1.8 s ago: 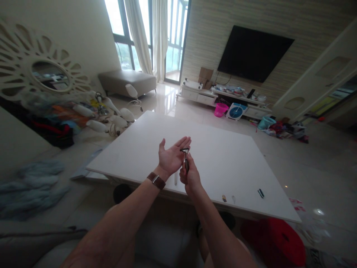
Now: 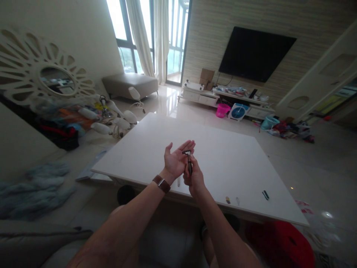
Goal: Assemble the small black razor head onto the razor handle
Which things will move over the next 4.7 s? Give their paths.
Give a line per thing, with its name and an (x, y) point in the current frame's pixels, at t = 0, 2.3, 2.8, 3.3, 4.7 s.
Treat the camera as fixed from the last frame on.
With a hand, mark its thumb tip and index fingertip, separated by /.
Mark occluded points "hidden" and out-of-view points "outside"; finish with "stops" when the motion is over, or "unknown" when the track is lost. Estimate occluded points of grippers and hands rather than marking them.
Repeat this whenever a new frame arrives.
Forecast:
left hand: (174, 143)/(190, 139) (188, 147)/(193, 146) (188, 144)/(192, 145) (188, 145)/(196, 148) (188, 143)/(191, 149)

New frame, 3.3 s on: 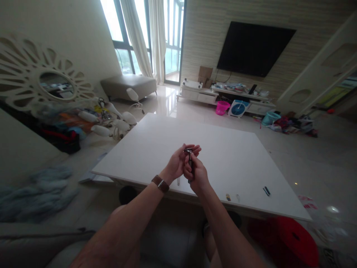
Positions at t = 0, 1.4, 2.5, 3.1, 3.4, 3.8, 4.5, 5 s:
black and silver razor handle: (191, 165) (191, 164) (192, 163) (200, 157) (192, 169) (186, 175) stops
small black razor head: (188, 150) (188, 150) (185, 150) (173, 146) (172, 147) (174, 148) (196, 157) (197, 155)
left hand: (185, 144)/(193, 146) (185, 142)/(188, 148) (180, 140)/(184, 146) (166, 142)/(171, 143) (172, 147)/(173, 143) (174, 146)/(177, 144) (194, 156)/(198, 157) (199, 159)/(197, 157)
right hand: (191, 152)/(187, 161) (191, 152)/(187, 161) (194, 152)/(189, 160) (199, 158)/(198, 155) (191, 171)/(190, 169) (189, 165)/(189, 164) (197, 157)/(196, 158) (197, 155)/(197, 155)

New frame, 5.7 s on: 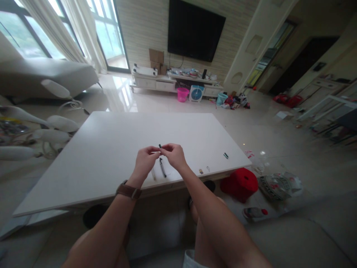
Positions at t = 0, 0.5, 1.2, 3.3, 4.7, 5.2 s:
small black razor head: (160, 147) (158, 145) (227, 161) (225, 158) stops
left hand: (161, 154)/(162, 151) (159, 154)/(161, 149) (183, 170)/(186, 169) outside unknown
right hand: (159, 149)/(159, 149) (159, 148)/(157, 148) (226, 161)/(225, 162) outside unknown

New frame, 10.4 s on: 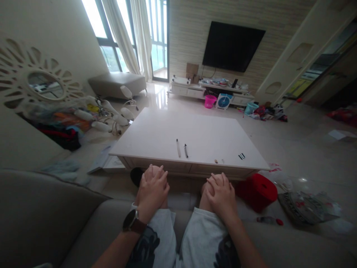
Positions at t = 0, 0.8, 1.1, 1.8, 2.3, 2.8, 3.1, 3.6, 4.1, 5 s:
left hand: (166, 184)/(168, 172) (166, 182)/(169, 165) (166, 183)/(168, 165) (167, 182)/(167, 171) (153, 173)/(151, 168) (154, 178)/(157, 175) (177, 195)/(181, 195) (132, 174)/(134, 181) (189, 212)/(194, 210) (178, 194)/(182, 195)
right hand: (210, 188)/(207, 179) (208, 188)/(211, 171) (208, 188)/(211, 171) (210, 187)/(210, 177) stops

